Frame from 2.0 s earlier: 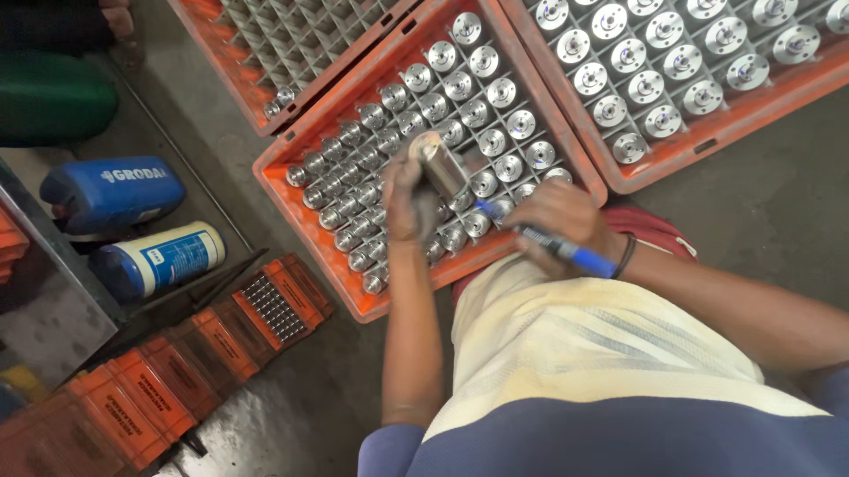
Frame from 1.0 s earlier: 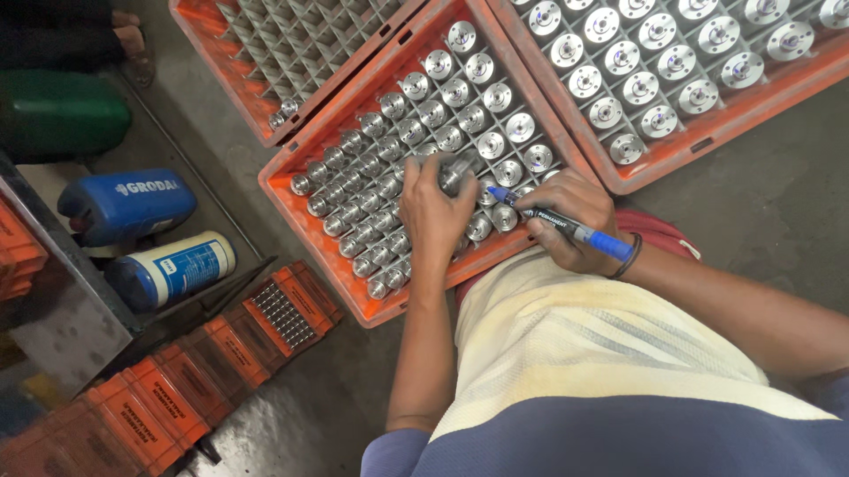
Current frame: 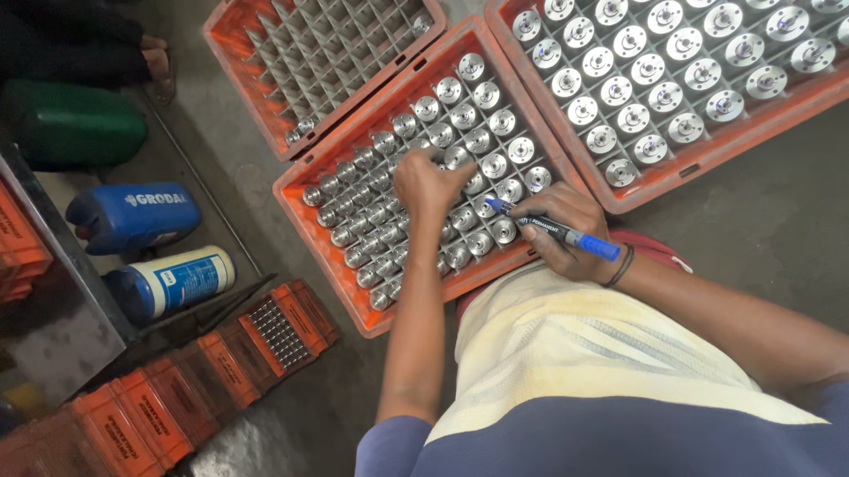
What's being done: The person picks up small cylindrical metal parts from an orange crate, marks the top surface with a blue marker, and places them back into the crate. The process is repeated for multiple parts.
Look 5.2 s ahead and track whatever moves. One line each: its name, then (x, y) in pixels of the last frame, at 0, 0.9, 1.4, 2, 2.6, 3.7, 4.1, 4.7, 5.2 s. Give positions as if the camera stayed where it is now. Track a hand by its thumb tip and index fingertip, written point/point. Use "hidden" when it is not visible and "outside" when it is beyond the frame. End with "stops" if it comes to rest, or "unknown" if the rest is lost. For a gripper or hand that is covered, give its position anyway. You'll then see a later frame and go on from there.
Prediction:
blue marker pen: (553, 228) (557, 245) (569, 235) (533, 227) (519, 229) (507, 201) (522, 208) (517, 205) (474, 226)
cylindrical metal part: (426, 109) (426, 109) (426, 109) (426, 109) (426, 109) (441, 163) (448, 166) (417, 112) (417, 112)
cylindrical metal part: (405, 125) (405, 125) (405, 125) (405, 125) (405, 125) (405, 125) (405, 125) (405, 125) (414, 168)
left hand: (472, 164)/(440, 155) (466, 176)/(476, 161) (470, 165)/(443, 150) (431, 135)/(461, 126) (443, 146)/(455, 128) (421, 133)/(452, 127) (441, 145)/(447, 127) (421, 141)/(384, 132) (383, 143)/(401, 126)
right hand: (528, 228)/(522, 215) (525, 248)/(520, 233) (540, 230)/(534, 216) (509, 226)/(501, 213) (502, 224)/(494, 209) (479, 210)/(470, 195) (493, 218)/(485, 203) (489, 208)/(483, 193) (455, 226)/(443, 210)

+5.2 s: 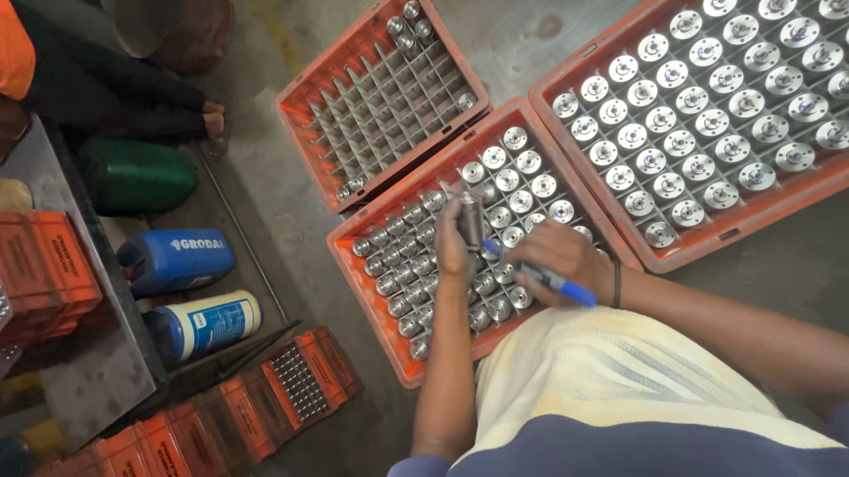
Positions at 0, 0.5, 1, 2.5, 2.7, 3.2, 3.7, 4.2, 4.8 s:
blue marker pen: (539, 273) (550, 268) (557, 254) (544, 260) (545, 258) (555, 257) (539, 259) (545, 259) (562, 251)
cylindrical metal part: (471, 220) (480, 230) (455, 186) stops
cylindrical metal part: hidden hidden hidden (425, 213) (429, 213) (425, 222) (469, 233) (446, 223) hidden
left hand: (451, 199)/(466, 184) (472, 216)/(476, 203) (462, 209)/(425, 195) (437, 215)/(422, 200) (439, 219)/(422, 204) (439, 218)/(419, 206) (450, 210)/(468, 205) (459, 220)/(439, 214) (455, 218)/(445, 200)
right hand: (521, 272)/(511, 258) (524, 279)/(517, 265) (534, 257)/(528, 244) (522, 263)/(515, 251) (525, 260)/(517, 248) (526, 264)/(519, 252) (517, 272)/(508, 259) (522, 262)/(511, 250) (533, 259)/(526, 245)

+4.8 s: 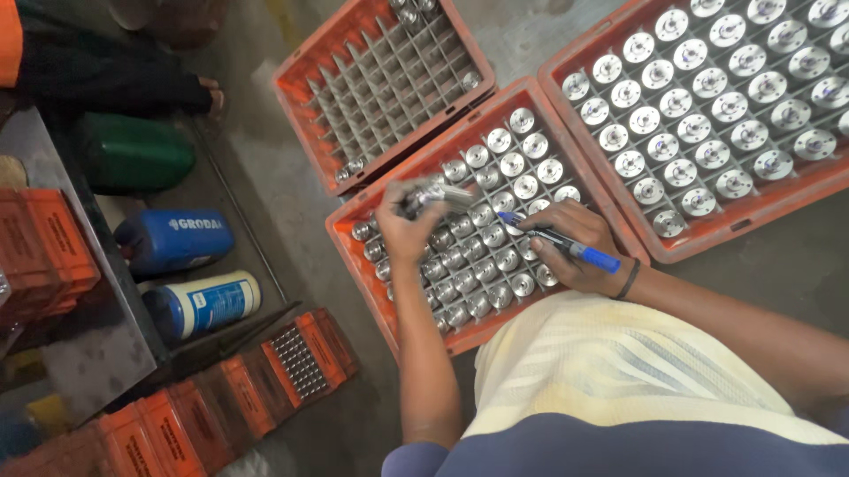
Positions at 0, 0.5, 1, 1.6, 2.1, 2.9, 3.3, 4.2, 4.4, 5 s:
blue marker pen: (558, 240) (548, 250) (554, 244) (560, 242) (560, 237) (531, 263) (543, 267) (555, 248) (525, 274) (524, 263)
cylindrical metal part: (439, 197) (478, 218) (463, 194) (474, 191) (474, 191) hidden hidden hidden hidden hidden
cylindrical metal part: hidden hidden hidden hidden hidden hidden hidden (428, 220) (434, 221) (462, 230)
left hand: (450, 203)/(441, 184) (460, 191)/(482, 182) (474, 197)/(454, 181) (475, 218)/(463, 220) (485, 254)/(460, 242) (444, 211)/(460, 200) (465, 217)/(468, 204) (440, 218)/(415, 208) (414, 215)/(424, 198) (449, 219)/(452, 200)
right hand: (529, 247)/(522, 233) (524, 263)/(515, 249) (530, 246)/(522, 232) (535, 244)/(529, 230) (536, 238)/(529, 226) (512, 272)/(501, 262) (518, 278)/(507, 267) (528, 251)/(522, 239) (507, 271)/(497, 258) (505, 270)/(493, 257)

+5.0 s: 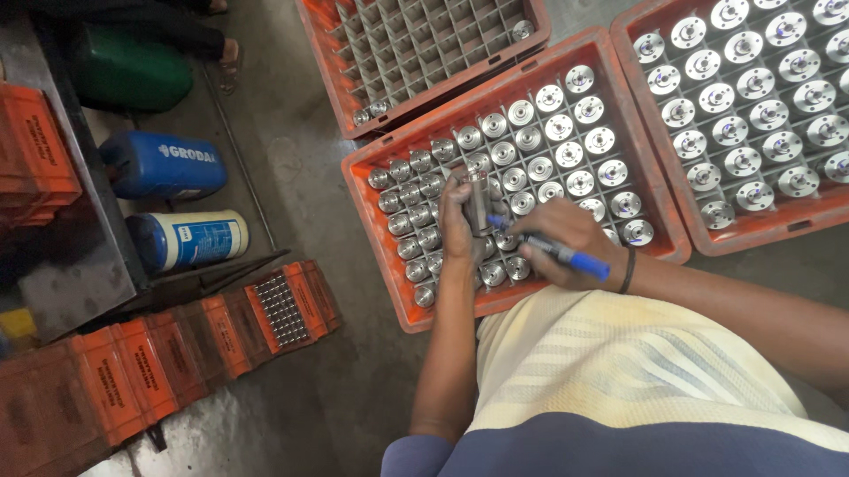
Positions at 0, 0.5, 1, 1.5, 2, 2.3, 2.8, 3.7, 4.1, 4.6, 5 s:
blue marker pen: (549, 246) (562, 231) (539, 249) (554, 242) (554, 230) (559, 223) (538, 245) (539, 236) (524, 249) (541, 240) (544, 239)
cylindrical metal part: (443, 148) (443, 148) (461, 179) (481, 198) (445, 147) stops
cylindrical metal part: (421, 160) (421, 160) (421, 160) (421, 160) (421, 160) (397, 169) (469, 198) (423, 158) stops
cylindrical metal part: hidden hidden hidden hidden hidden hidden hidden hidden (450, 193) (469, 207) hidden
left hand: (467, 187)/(472, 167) (462, 164)/(437, 152) (434, 160)/(456, 142) (474, 182)/(470, 164) (447, 171)/(412, 150) (410, 159)/(389, 152) (448, 174)/(468, 164) (441, 194)/(419, 183) (427, 172)/(447, 161) (460, 188)/(464, 176) (441, 208)/(413, 182)
right hand: (527, 251)/(517, 235) (536, 232)/(528, 219) (521, 246)/(513, 232) (527, 248)/(516, 236) (530, 232)/(521, 220) (529, 224)/(522, 211) (512, 251)/(502, 241) (514, 239)/(507, 226) (505, 248)/(495, 235) (513, 251)/(505, 237) (518, 240)/(512, 228)

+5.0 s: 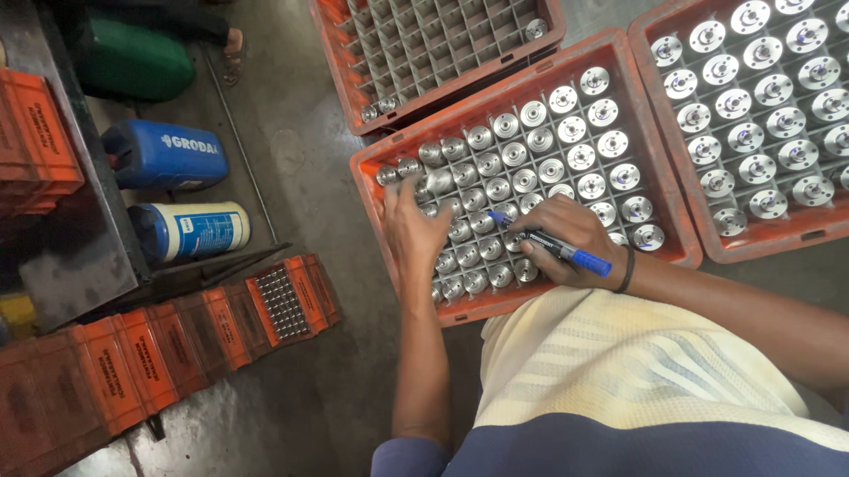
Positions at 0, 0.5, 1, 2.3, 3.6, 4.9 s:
cylindrical metal part: hidden hidden hidden (403, 163) (414, 181) (412, 167)
left hand: (446, 207)/(418, 180) (362, 181)/(354, 182) (394, 199)/(384, 179) (413, 175)/(391, 162) (425, 175)/(414, 166) (443, 184)/(456, 171)

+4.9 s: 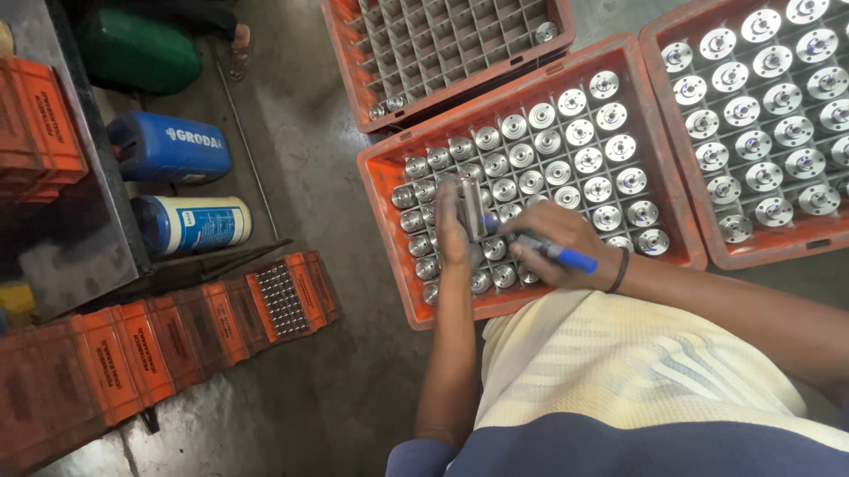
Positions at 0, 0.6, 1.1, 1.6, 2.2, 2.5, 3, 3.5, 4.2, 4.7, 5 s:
blue marker pen: (539, 244) (543, 243) (554, 237) (540, 258) (546, 245) (562, 242) (651, 274) (713, 224) (612, 147) (611, 140) (606, 147)
cylindrical metal part: (471, 209) (391, 184) (395, 173) (395, 173) (395, 173) hidden hidden hidden hidden hidden hidden
cylindrical metal part: (403, 196) (391, 198) (380, 199) (467, 211) (405, 196) (403, 187) hidden hidden hidden hidden hidden
left hand: (447, 185)/(460, 173) (398, 190)/(377, 171) (402, 199)/(381, 186) (442, 190)/(463, 187) (417, 198)/(397, 187) (413, 210)/(392, 186) (421, 204)/(407, 182) (539, 228)/(521, 206) (528, 179)/(495, 157) (518, 187)/(496, 168) (520, 186)/(496, 170)
right hand: (518, 250)/(507, 236) (518, 246)/(508, 233) (526, 240)/(516, 227) (516, 265)/(505, 253) (523, 247)/(514, 234) (539, 240)/(533, 224) (630, 255)/(630, 241) (680, 210)/(673, 195) (583, 145)/(572, 138) (587, 140)/(576, 135) (585, 148)/(573, 143)

